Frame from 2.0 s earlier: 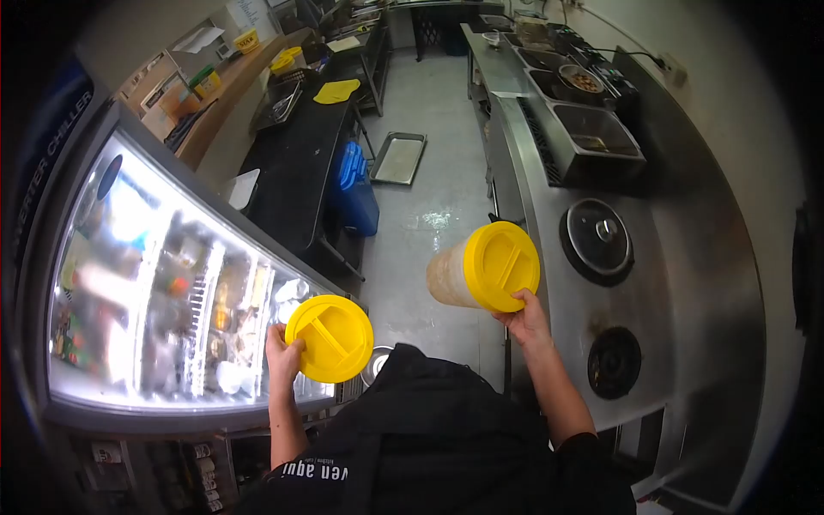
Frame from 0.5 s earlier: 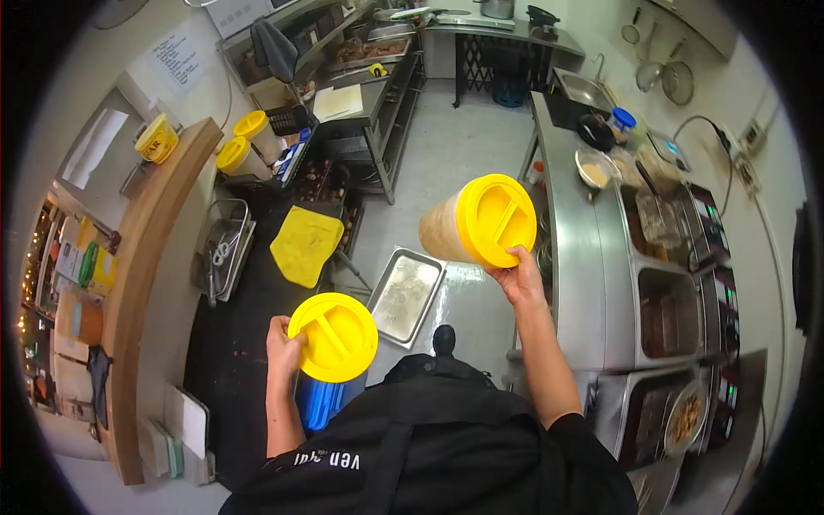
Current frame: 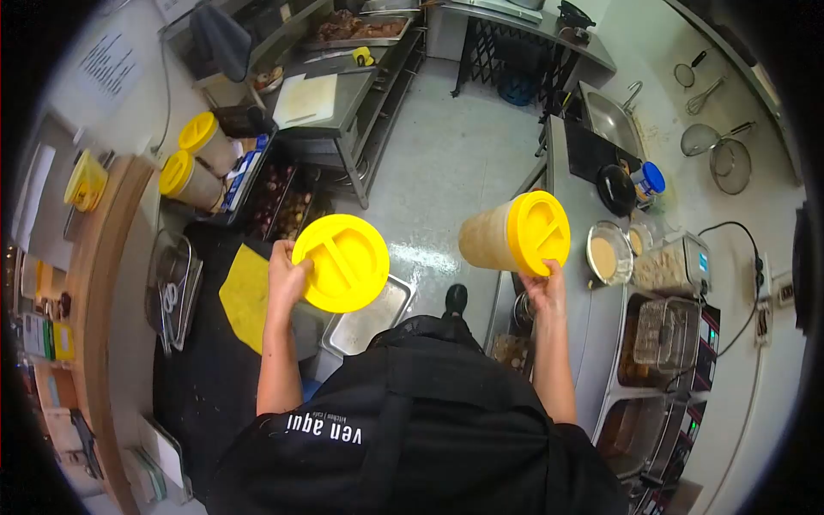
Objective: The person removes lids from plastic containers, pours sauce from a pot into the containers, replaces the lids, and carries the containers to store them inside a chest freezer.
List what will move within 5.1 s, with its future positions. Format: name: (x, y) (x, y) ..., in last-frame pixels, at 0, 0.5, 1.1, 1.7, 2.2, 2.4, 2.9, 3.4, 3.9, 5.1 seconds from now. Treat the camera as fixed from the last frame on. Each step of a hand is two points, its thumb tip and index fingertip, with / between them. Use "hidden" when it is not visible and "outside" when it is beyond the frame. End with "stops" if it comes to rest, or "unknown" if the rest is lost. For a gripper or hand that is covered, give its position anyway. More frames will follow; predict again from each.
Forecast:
translucent plastic container: hidden hidden hidden (359, 61) (358, 56) (363, 45) (353, 49) (329, 53) (325, 57) (308, 52)
translucent plastic container: (489, 239) (449, 118) (354, 76) (347, 65) (357, 65) stops
yellow round lid: (340, 263) (402, 89) (373, 24) (346, 19) (343, 14) (348, 1) (346, 9) (324, 3) (313, 19) (296, 81)
yellow round lid: (538, 233) (488, 80) (361, 25) (337, 17) stops
left hand: (305, 261)/(297, 247) (363, 111)/(351, 104) (352, 50)/(343, 49) (326, 45)/(315, 49) (324, 40)/(312, 41) (329, 30)/(316, 26) (329, 33)/(313, 35) (320, 31)/(319, 28) (300, 39)/(290, 38) (305, 101)/(290, 109)
right hand: (544, 258)/(537, 249) (502, 91)/(498, 91) (376, 22)/(374, 24) (348, 7)/(345, 11) (374, 14)/(375, 17) (374, 41)/(350, 32) (365, 38)/(342, 27) (338, 41)/(319, 25) (332, 48)/(318, 30) (353, 5)/(347, 3)

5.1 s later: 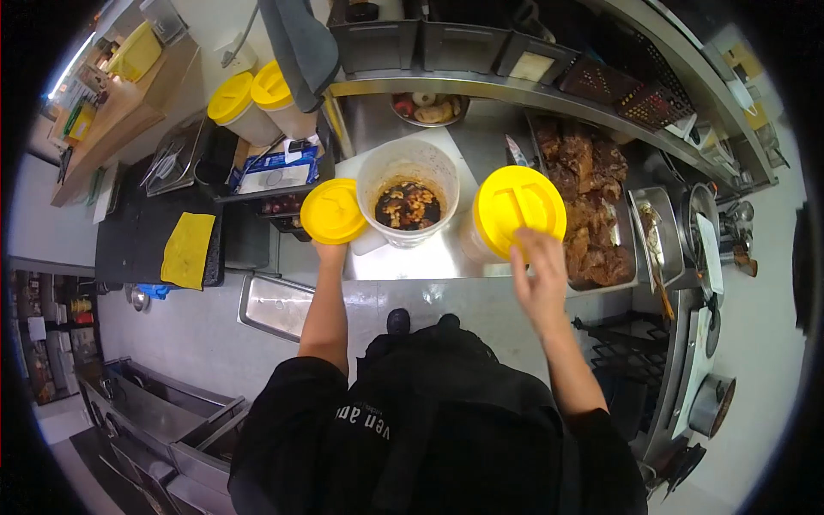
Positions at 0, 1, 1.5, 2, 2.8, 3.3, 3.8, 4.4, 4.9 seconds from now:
translucent plastic container: (483, 239) (499, 244) (509, 253) (511, 230) stops
yellow round lid: (335, 211) (351, 225) stops
yellow round lid: (519, 212) (524, 225) (511, 217) (534, 164) (519, 171) stops
left hand: (347, 221)/(329, 207) (295, 207)/(290, 208) (536, 240)/(534, 229) (555, 137)/(575, 133) (562, 214)/(566, 214) (690, 317)/(690, 316) (728, 354)/(727, 353) (730, 400)/(734, 394) (715, 401)/(714, 392)
right hand: (516, 253)/(520, 236) (560, 237)/(575, 204) (516, 276)/(560, 223) (590, 244)/(601, 221) (541, 179)/(544, 173) (635, 386)/(628, 381) (702, 430)/(700, 423) (719, 448)/(716, 446) (727, 413)/(723, 413)

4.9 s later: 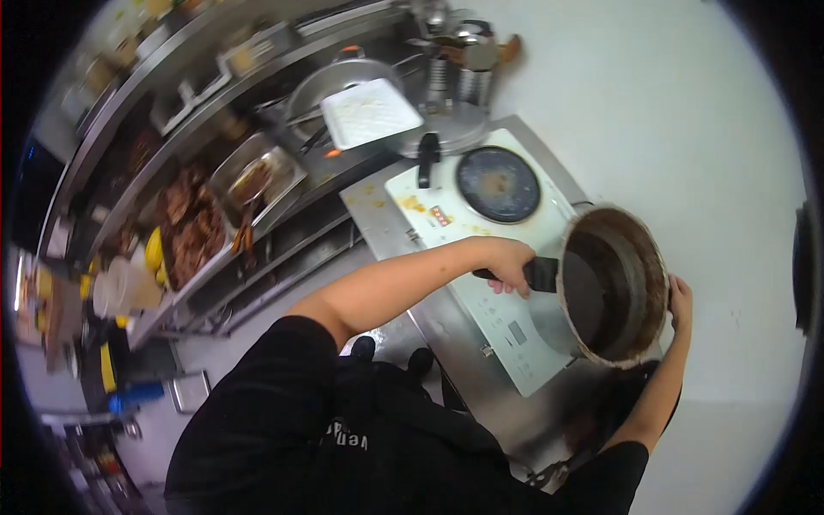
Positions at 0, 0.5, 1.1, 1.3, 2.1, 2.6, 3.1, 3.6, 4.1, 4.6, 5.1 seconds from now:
large metal pot with black handles: (608, 286) (585, 286) (224, 351) (161, 325) (110, 271) (96, 267) (91, 272) stops
left hand: (526, 295)/(518, 277) (471, 319)/(468, 300) (170, 432)/(167, 410) (137, 415)/(138, 400) (111, 360)/(114, 352) (99, 351)/(104, 342) (92, 354)/(96, 345) (90, 355)/(92, 353) stops
right hand: (671, 276)/(664, 281) (666, 248)/(657, 257) (262, 175)/(286, 167) (159, 178)/(173, 170) (89, 195)/(94, 195) (81, 194)/(86, 192) (79, 196)/(84, 192) (77, 199)/(82, 196) (77, 200)/(81, 195) (76, 199)/(81, 192) (76, 192)/(80, 189)

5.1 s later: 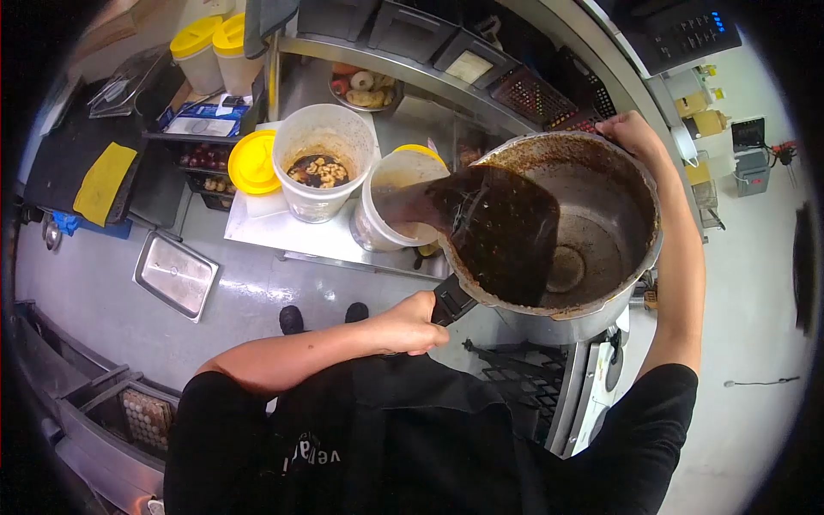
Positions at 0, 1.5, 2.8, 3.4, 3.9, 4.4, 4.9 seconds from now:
large metal pot with black handles: (554, 227) (561, 221) (562, 219) (551, 221) (546, 205) (484, 150) (430, 120)
left hand: (443, 340)/(447, 329) (446, 344)/(447, 331) (441, 341)/(439, 330) (422, 335)/(418, 326) (404, 326)/(404, 316) (357, 303)/(356, 290) (340, 295)/(337, 280)
right hand: (599, 126)/(603, 133) (608, 109)/(624, 110) (619, 105)/(632, 103) (620, 116)/(634, 128) (614, 91)/(626, 103) (547, 18)/(563, 27) outside

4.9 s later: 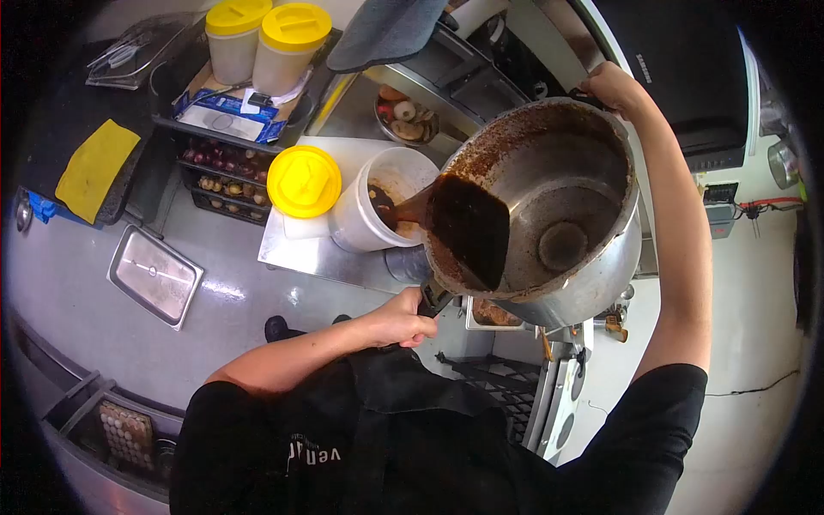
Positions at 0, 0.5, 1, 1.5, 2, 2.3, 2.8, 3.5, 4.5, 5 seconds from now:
large metal pot with black handles: (532, 206) (524, 194) (516, 185) (509, 175) (507, 171) (520, 183) (598, 287) (598, 404) (593, 419) (587, 421)
left hand: (434, 335)/(428, 322) (436, 327)/(431, 314) (436, 325)/(432, 315) (432, 323)/(428, 315) (430, 326)/(421, 316) (426, 326)/(418, 316) (464, 326)/(480, 285) (572, 400)/(582, 383) (586, 407)/(587, 403) (592, 415)/(595, 408)
right hand: (582, 80)/(587, 83) (565, 65)/(573, 70) (549, 49)/(564, 59) (541, 38)/(549, 44) (534, 29)/(551, 38) (553, 38)/(567, 52) (685, 254)/(678, 249) (630, 406)/(629, 401) (604, 428)/(602, 427) (603, 422)/(600, 421)

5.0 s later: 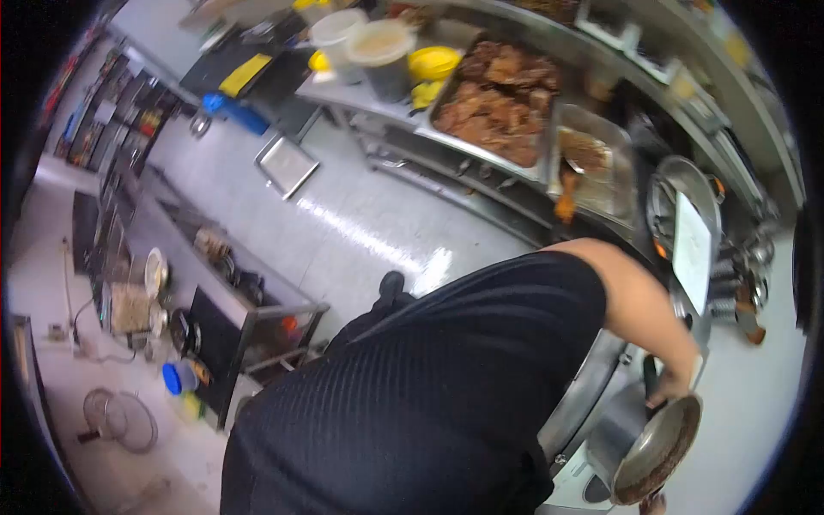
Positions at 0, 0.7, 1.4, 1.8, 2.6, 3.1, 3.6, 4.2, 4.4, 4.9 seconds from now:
translucent plastic container: (384, 57) (384, 57) (384, 57) (384, 57) (357, 63) (353, 57) (347, 55) (341, 49) (345, 49) (329, 41)
yellow round lid: (434, 62) (434, 56) (434, 51) (416, 21) (348, 21) (356, 28) (365, 34) (360, 31) (365, 30) (347, 23)
large metal pot with black handles: (644, 447) (652, 390) stops
left hand: (648, 410)/(663, 405) outside (310, 45)/(312, 46) (331, 45)/(341, 50) (335, 31)/(347, 41) (335, 28)/(349, 40) (336, 30)/(350, 43) (342, 31)/(349, 43) (350, 35)/(355, 44) (305, 64)/(307, 72)
right hand: (673, 479)/(670, 476) (478, 82)/(490, 81) (436, 66)/(441, 71) (426, 27)/(437, 22) (346, 46)/(344, 36) (359, 30)/(361, 31) (364, 28)/(382, 35) (373, 31)/(370, 30) (375, 34)/(373, 30) (350, 32)/(351, 24)

